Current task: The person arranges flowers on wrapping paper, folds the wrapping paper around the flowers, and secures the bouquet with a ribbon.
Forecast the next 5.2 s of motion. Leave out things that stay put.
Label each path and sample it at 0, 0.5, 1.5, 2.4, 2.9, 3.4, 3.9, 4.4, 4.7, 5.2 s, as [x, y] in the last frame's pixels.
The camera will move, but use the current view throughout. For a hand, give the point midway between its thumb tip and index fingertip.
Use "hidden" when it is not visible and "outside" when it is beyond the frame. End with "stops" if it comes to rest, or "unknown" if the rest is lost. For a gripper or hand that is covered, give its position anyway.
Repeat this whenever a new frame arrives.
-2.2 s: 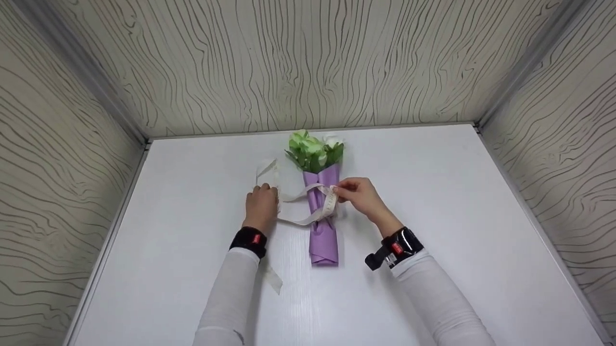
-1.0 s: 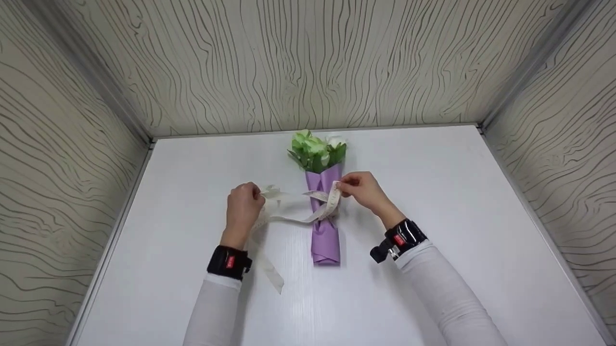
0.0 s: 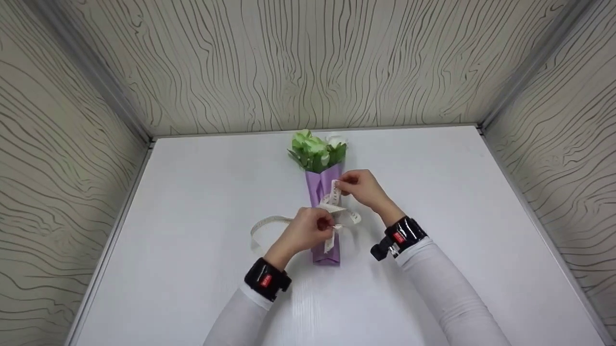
left hand: [338, 238] [367, 250] [336, 206] [318, 202] [316, 204] [315, 203] [316, 204] [317, 204] [319, 207] [329, 222]
right hand: [343, 192] [343, 192] [335, 193] [366, 228] [414, 200] [360, 222] [344, 232] [341, 226] [341, 223] [339, 215]

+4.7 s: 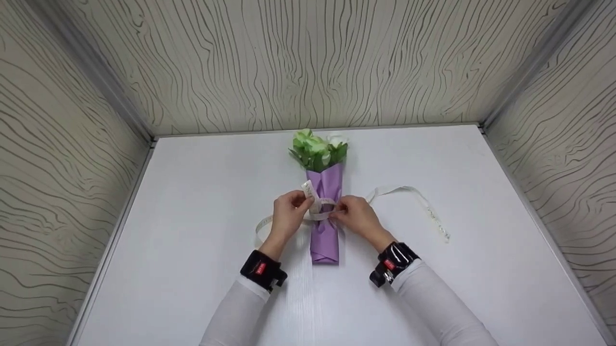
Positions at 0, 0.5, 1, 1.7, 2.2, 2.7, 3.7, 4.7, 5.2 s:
left hand: [320, 206] [330, 221] [336, 238] [333, 236] [332, 206] [326, 205] [317, 211] [302, 219] [292, 215]
right hand: [342, 222] [340, 214] [340, 215] [338, 210] [341, 214] [347, 221] [366, 223] [366, 193] [373, 193]

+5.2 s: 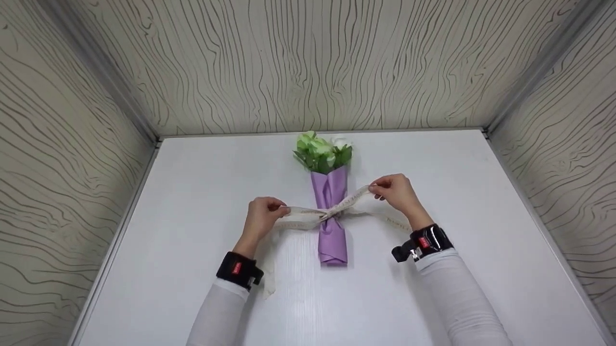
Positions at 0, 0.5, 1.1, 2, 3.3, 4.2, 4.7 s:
left hand: [296, 216] [289, 220] [287, 226] [284, 228] [282, 227] [291, 200] [281, 197]
right hand: [377, 196] [390, 207] [400, 213] [407, 219] [410, 216] [402, 203] [398, 209]

